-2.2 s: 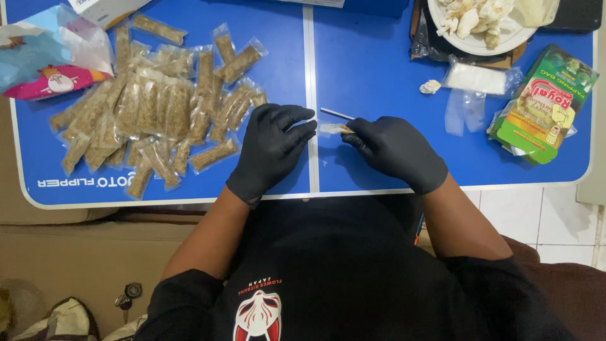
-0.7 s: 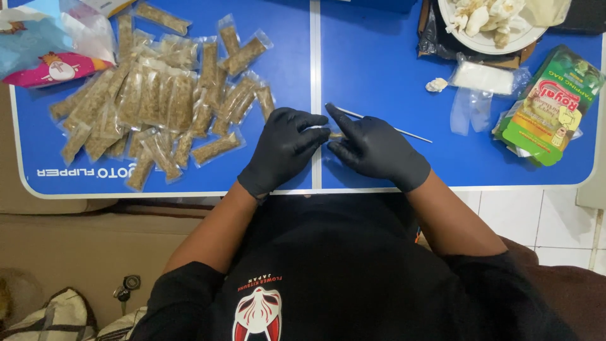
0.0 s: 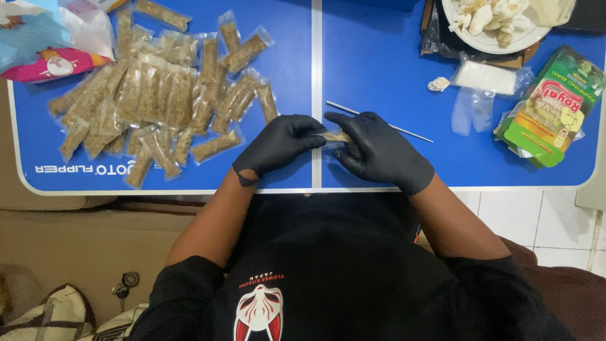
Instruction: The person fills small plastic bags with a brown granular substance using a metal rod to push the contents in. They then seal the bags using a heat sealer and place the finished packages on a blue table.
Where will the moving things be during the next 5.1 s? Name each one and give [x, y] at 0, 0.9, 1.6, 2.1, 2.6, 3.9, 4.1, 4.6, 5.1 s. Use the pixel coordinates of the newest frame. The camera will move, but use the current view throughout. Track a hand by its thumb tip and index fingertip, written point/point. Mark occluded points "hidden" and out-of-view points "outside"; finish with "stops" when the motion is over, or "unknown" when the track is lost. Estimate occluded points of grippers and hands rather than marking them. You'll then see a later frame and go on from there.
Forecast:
small clear sachet of brown filling: [318, 138] [303, 148] [294, 148] [292, 154] [299, 155] [311, 155] [313, 156] [320, 153] [292, 127]
piping bag of brown filling: [350, 144] [333, 145] [324, 144] [323, 144] [323, 144] [347, 149] [355, 148] [369, 143] [420, 104]
thin metal rod: [381, 122] [381, 122] [381, 122] [381, 122] [381, 122] [381, 122] [373, 120] [375, 114] [418, 86]
left hand: [326, 140]/[327, 130] [310, 139]/[313, 140] [298, 139]/[302, 138] [301, 145]/[304, 145] [314, 150]/[307, 158] [332, 145]/[331, 152] [336, 145]/[337, 152] [342, 143]/[342, 149] [307, 108]/[313, 113]
right hand: [338, 153]/[326, 118] [328, 153]/[334, 138] [333, 151]/[335, 136] [335, 149]/[335, 138] [336, 148]/[337, 138] [342, 142]/[348, 138] [347, 137]/[353, 135] [367, 130]/[367, 126] [442, 89]/[433, 85]

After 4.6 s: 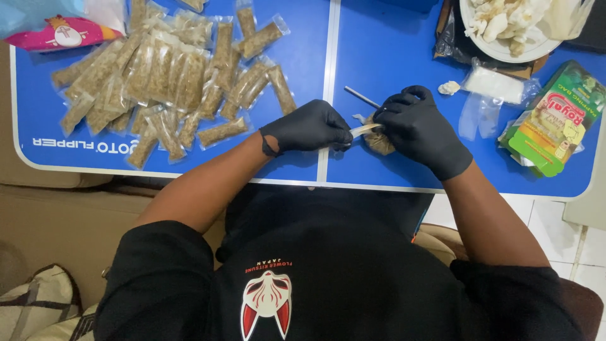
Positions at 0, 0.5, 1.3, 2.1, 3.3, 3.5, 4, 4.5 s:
small clear sachet of brown filling: [331, 145] [306, 116] [351, 92] [351, 95] [355, 102] [368, 91] [358, 102] [372, 95]
piping bag of brown filling: [379, 139] [433, 104] [451, 92] stops
thin metal rod: [386, 112] [431, 86] [452, 91] stops
left hand: [355, 137]/[353, 143] [324, 98]/[329, 104] [370, 70]/[374, 68] [347, 96]/[357, 85] [346, 103]/[359, 88] [350, 93]/[371, 78] [348, 103]/[361, 86] [359, 107]/[370, 79]
right hand: [378, 127]/[378, 123] [456, 91]/[447, 87] [391, 99]/[400, 82] [360, 96]/[361, 95] [357, 107]/[359, 101] [368, 97]/[369, 98] [364, 107]/[361, 99] [374, 101]/[378, 97]

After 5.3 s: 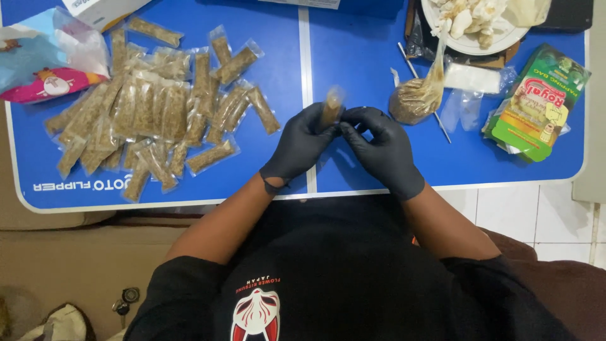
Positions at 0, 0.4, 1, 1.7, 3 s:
small clear sachet of brown filling: [330, 109] [317, 112] [315, 108] [313, 108] [304, 119]
piping bag of brown filling: [419, 98] [415, 96] [395, 114] [372, 117] [364, 126]
left hand: [341, 123]/[340, 105] [330, 124]/[330, 117] [329, 120]/[326, 114] [326, 119]/[323, 115] [315, 132]/[305, 121]
right hand: [340, 119]/[342, 115] [425, 83]/[446, 70] [407, 82]/[400, 88] [357, 109]/[369, 97] [350, 130]/[365, 121]

